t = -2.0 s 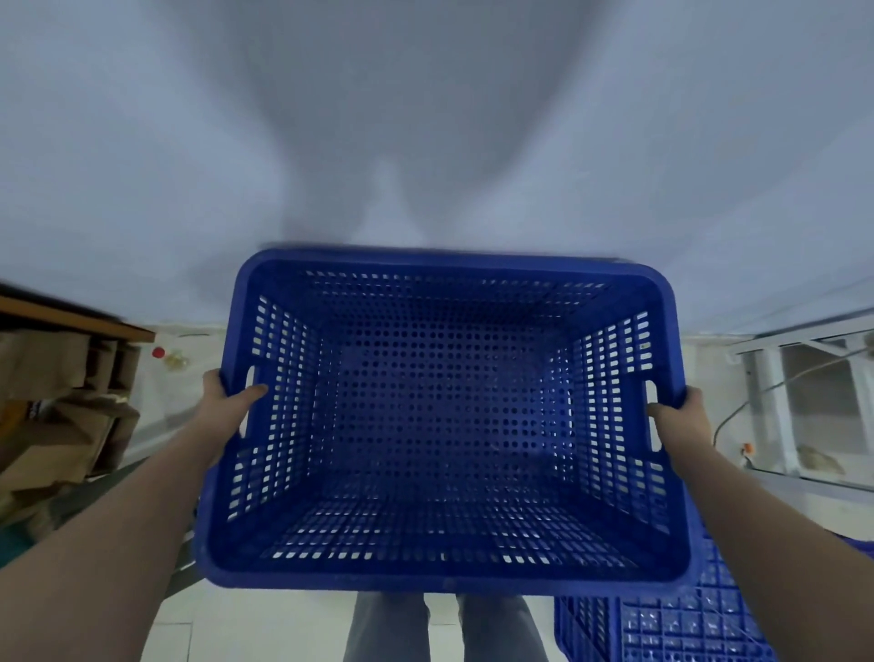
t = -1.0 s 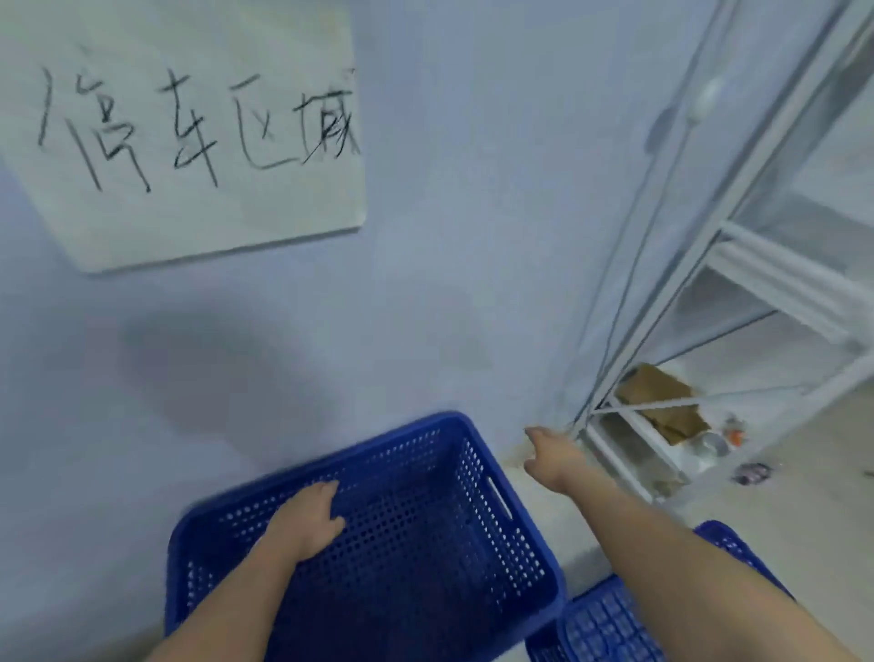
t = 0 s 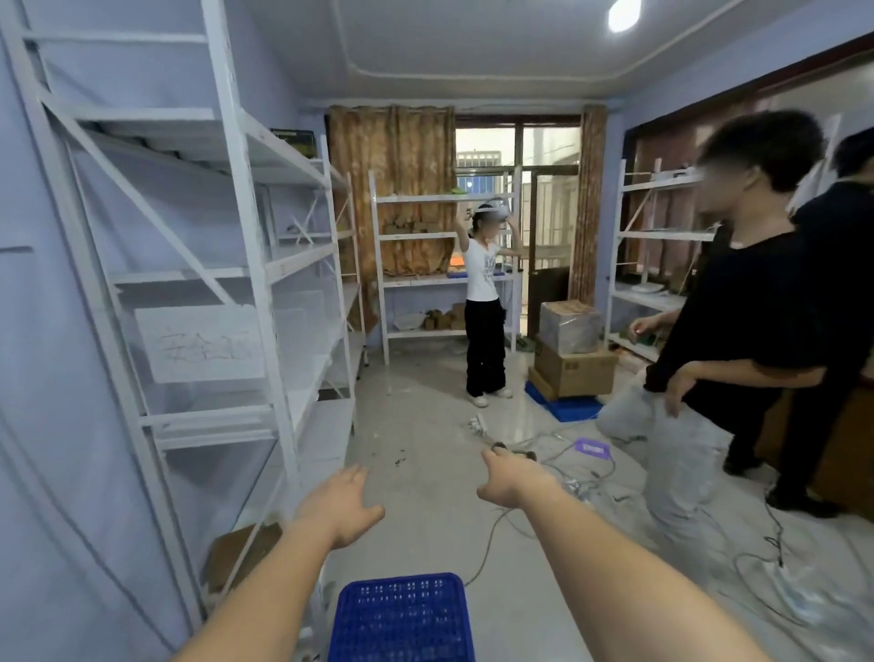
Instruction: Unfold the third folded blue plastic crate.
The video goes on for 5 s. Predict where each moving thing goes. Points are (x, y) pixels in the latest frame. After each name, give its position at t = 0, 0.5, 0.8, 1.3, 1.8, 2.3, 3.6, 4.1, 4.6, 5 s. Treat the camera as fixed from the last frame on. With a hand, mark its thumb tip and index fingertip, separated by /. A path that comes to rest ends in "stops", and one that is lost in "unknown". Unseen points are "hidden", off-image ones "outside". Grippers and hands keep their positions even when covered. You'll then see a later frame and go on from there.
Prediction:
blue plastic crate: (402, 631) (402, 631) (402, 631) (402, 631) outside outside (479, 643) (462, 643) (467, 651) (460, 658)
left hand: (384, 502)/(366, 459) (456, 499)/(433, 466) (445, 536)/(426, 508) outside/(406, 656) outside outside outside outside outside/(401, 661) outside
right hand: (481, 485)/(488, 458) (528, 501)/(531, 480) (507, 529)/(513, 508) (457, 653)/(460, 651) outside outside outside (464, 636)/(466, 644) (510, 636)/outside (499, 657)/(502, 660)

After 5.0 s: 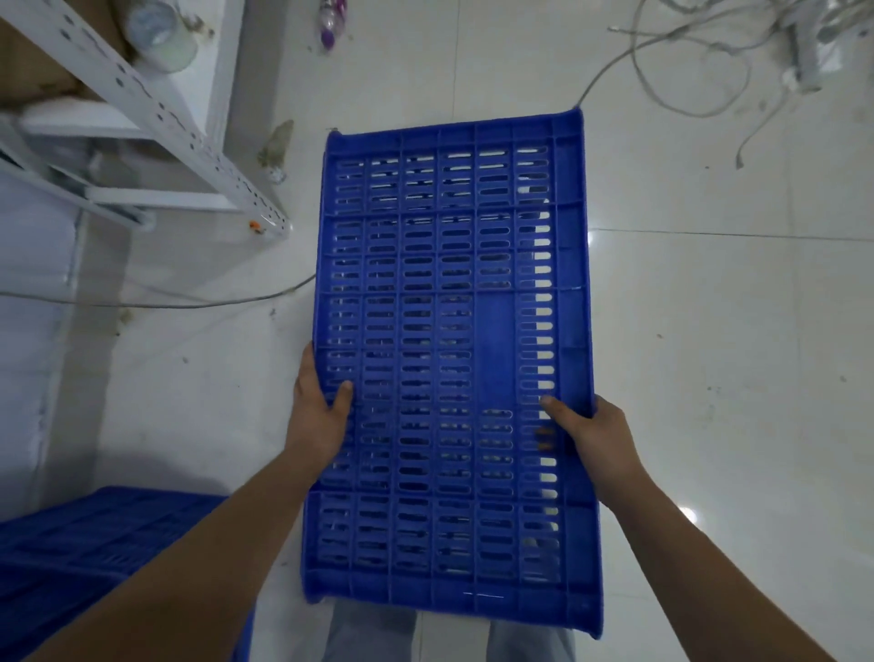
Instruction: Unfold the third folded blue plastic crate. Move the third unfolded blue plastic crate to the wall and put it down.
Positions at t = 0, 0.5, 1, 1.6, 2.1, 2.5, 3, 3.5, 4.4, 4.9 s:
blue plastic crate: (453, 369) (450, 357) (475, 342) (469, 352) (460, 362) (455, 363) (452, 380) (479, 414) hidden hidden
left hand: (347, 379)/(313, 339) (327, 374)/(304, 350) (346, 309)/(345, 316) (378, 459)/(374, 457) (323, 477)/(328, 492) (287, 366)/(253, 356) (271, 370)/(268, 382) (97, 342)/(59, 364) unknown
right hand: (542, 396)/(545, 393) (472, 371)/(504, 394) (453, 450)/(474, 452) (508, 500)/(488, 468) (510, 452)/(525, 458) (643, 382)/(666, 368) (658, 384)/(675, 385) outside unknown

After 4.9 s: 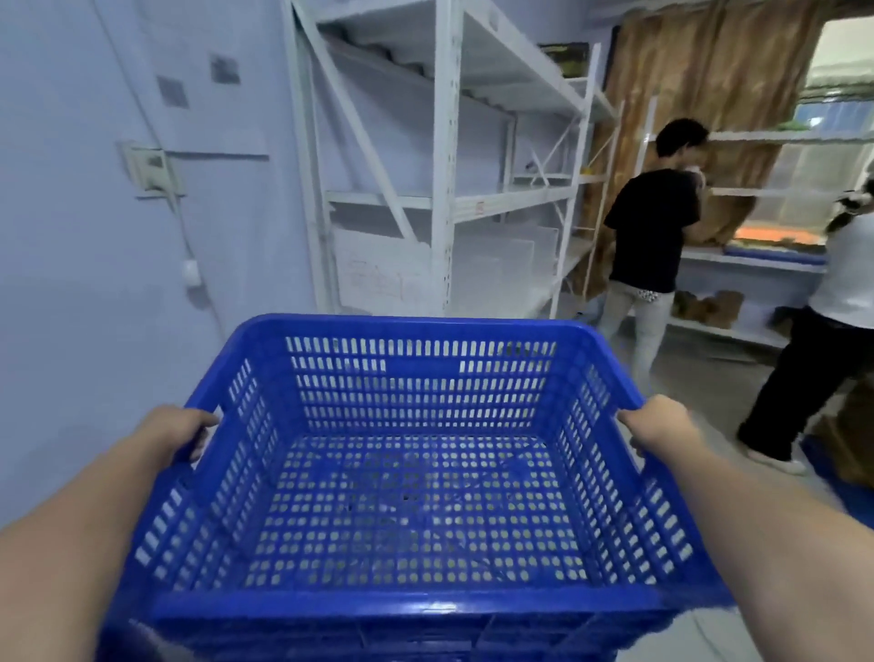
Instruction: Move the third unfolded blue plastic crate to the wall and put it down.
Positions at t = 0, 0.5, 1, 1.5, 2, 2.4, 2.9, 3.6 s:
blue plastic crate: (421, 485) (276, 640) outside outside outside outside outside outside
left hand: (212, 428)/(201, 437) outside unknown
right hand: (621, 416)/(633, 441) (462, 443)/(477, 466) (161, 523)/(184, 538) (34, 587)/(69, 597) (75, 574)/(106, 583) (78, 581)/(116, 575) (95, 586)/(117, 577) (86, 583)/(114, 573)

